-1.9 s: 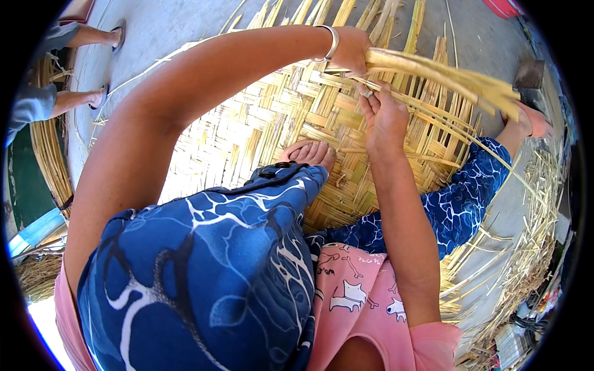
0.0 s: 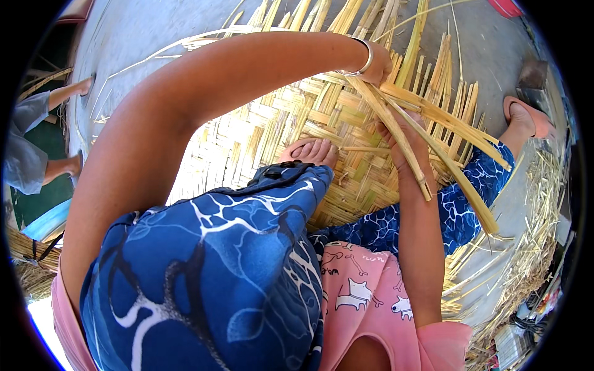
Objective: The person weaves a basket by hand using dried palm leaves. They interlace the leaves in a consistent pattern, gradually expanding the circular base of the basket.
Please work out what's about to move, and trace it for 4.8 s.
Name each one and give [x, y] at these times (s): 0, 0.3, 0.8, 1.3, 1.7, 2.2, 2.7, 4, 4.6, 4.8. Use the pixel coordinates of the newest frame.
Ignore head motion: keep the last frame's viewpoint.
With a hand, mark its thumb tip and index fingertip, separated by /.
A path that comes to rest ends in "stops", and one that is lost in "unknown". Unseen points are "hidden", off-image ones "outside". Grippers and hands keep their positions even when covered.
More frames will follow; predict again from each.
bunch of dried palm leaf strips: [422, 130] [433, 112] [439, 86] [438, 98] [427, 109] [425, 102] [426, 107] [424, 110] [418, 119] [421, 120]
left hand: [373, 89]/[376, 80] [374, 76]/[370, 72] [378, 51]/[368, 50] [371, 42]/[364, 44] [362, 63]/[365, 61] [368, 65]/[366, 60] [359, 70]/[356, 64] [352, 71]/[352, 67] [359, 81]/[354, 68] [361, 82]/[360, 66]
right hand: [391, 103]/[383, 104] [391, 95]/[382, 95] [379, 49]/[377, 47] [375, 49]/[376, 45] [380, 56]/[380, 50] [400, 97]/[397, 89] [399, 101]/[401, 93] [401, 101]/[398, 96] [405, 68]/[403, 62] [400, 61]/[396, 52]

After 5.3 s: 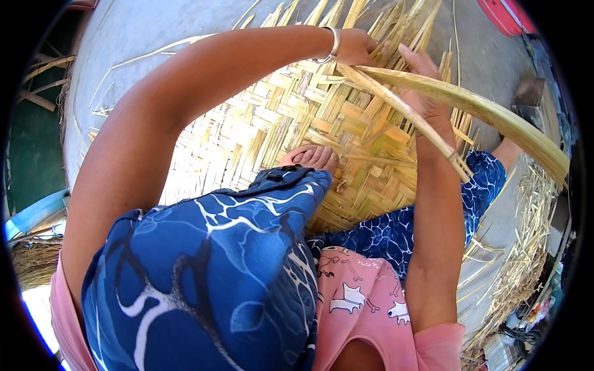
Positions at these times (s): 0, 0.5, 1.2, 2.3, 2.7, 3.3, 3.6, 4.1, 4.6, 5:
bunch of dried palm leaf strips: [441, 93] [335, 162] [433, 94] [430, 88] [417, 77] [406, 77] stops
left hand: [370, 66]/[367, 60] [359, 55]/[360, 49] [360, 57]/[370, 54] [369, 47]/[357, 56] [362, 41]/[352, 47] [332, 109]/[341, 101] [328, 134]/[338, 125] [331, 116]/[347, 103] [336, 114]/[341, 104] [328, 108]/[340, 96]
right hand: [403, 49]/[395, 40] [358, 50]/[353, 46] [368, 56]/[365, 53] [396, 116]/[397, 106] [395, 111]/[396, 103] [387, 107]/[393, 106] [382, 112]/[388, 111] [394, 102]/[392, 104] [393, 106]/[389, 106] [390, 107]/[388, 106]

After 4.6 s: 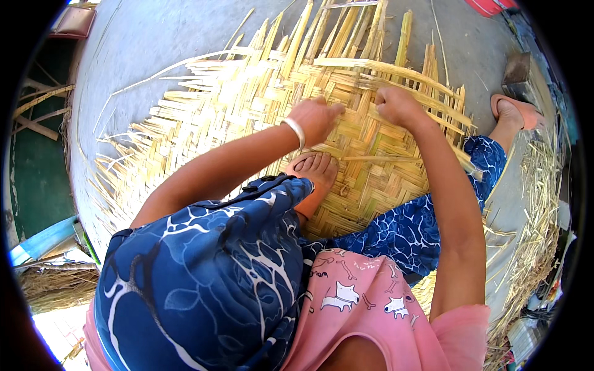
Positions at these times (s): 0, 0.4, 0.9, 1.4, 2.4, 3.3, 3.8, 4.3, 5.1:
bunch of dried palm leaf strips: [394, 74] [394, 74] [394, 74] [394, 74] [421, 88] [402, 160] [385, 172] [385, 173] [400, 167]
left hand: [332, 120]/[336, 109] [323, 115]/[333, 102] [326, 111]/[340, 104] [327, 127]/[340, 110] [409, 76]/[402, 56] [390, 128]/[389, 121] [395, 112]/[385, 105] [393, 104]/[377, 98] [395, 109]/[390, 103]
right hand: [386, 105]/[382, 106] [382, 106]/[380, 105] [374, 115]/[373, 114] [372, 140]/[370, 128] [438, 133]/[435, 135] [445, 146]/[438, 146] [426, 98]/[419, 103] [424, 97]/[434, 99] [417, 105]/[409, 102]

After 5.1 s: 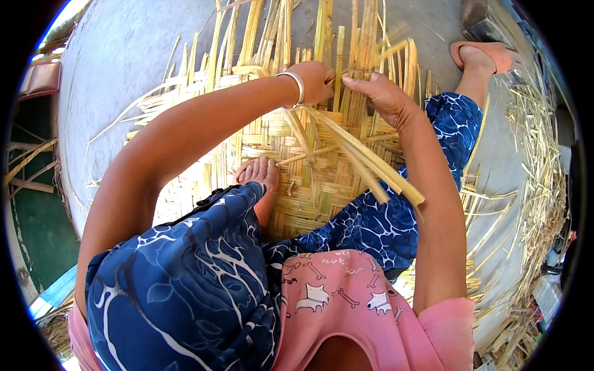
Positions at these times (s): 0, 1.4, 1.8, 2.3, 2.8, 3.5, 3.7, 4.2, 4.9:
bunch of dried palm leaf strips: [357, 150] [367, 157] [346, 166] [341, 164] [339, 162] [340, 166] [341, 168] [340, 168] [338, 162]
left hand: [330, 91]/[325, 86] [380, 125]/[375, 116] [383, 109]/[374, 105] [377, 106]/[370, 103] stops
right hand: [346, 79]/[341, 79] [410, 128]/[407, 119] [407, 94]/[409, 90] [402, 92]/[398, 83] [396, 98]/[395, 90] [396, 103]/[392, 95] [398, 106]/[390, 96] [395, 106]/[396, 98] [393, 99]/[398, 95]

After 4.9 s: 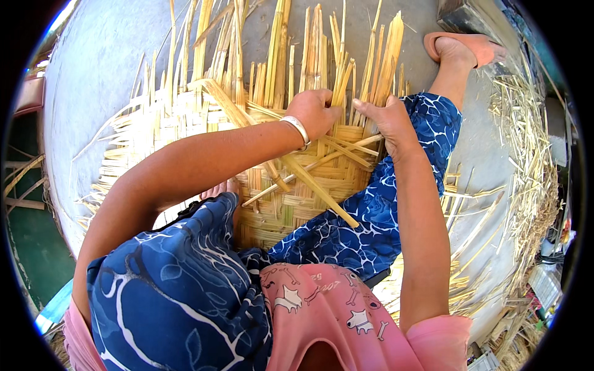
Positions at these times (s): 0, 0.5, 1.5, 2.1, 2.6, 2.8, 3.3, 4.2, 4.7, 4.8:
bunch of dried palm leaf strips: [302, 173] [310, 170] [291, 179] [316, 79] [306, 93] [316, 91] [307, 96] [299, 104] [288, 84] [286, 84]
left hand: [338, 110]/[333, 111] [345, 114]/[337, 111] [329, 133]/[323, 117] [294, 50]/[270, 64] [270, 57]/[253, 80] [263, 62]/[248, 78] [229, 74]/[234, 70] [239, 78]/[240, 77] [238, 57]/[238, 73] [236, 57]/[238, 71]
right hand: [356, 103]/[364, 97] [358, 106]/[365, 100] [354, 105]/[359, 103] [417, 86]/[420, 81] [312, 132]/[307, 125] [310, 110]/[302, 105] [278, 80]/[272, 82] [267, 35]/[268, 47] [265, 62]/[262, 72] [271, 71]/[270, 77]

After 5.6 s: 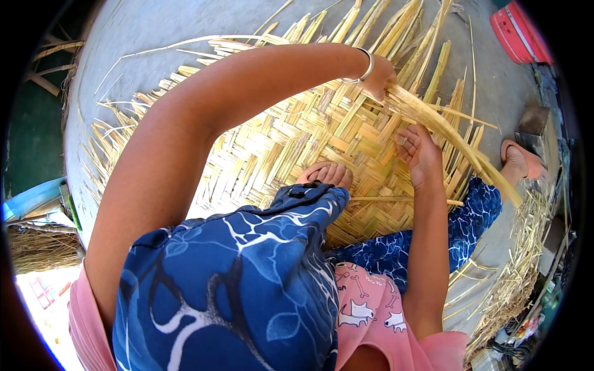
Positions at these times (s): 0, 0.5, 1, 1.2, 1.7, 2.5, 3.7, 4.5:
bunch of dried palm leaf strips: [445, 130] [448, 114] [452, 117] [456, 108] [452, 109] [450, 102] [436, 98] [421, 40]
left hand: [382, 103]/[383, 91] [374, 97]/[381, 87] [374, 102]/[380, 93] [373, 101]/[378, 90] [373, 101]/[380, 92] [374, 100]/[379, 89] [398, 93]/[396, 86] [386, 63]/[384, 56]
right hand: [419, 123]/[409, 126] [404, 108]/[398, 102] [400, 131]/[395, 125] [414, 132]/[407, 129] [418, 115]/[416, 117] [420, 83]/[415, 81] [416, 78]/[406, 75] [413, 76]/[404, 74]

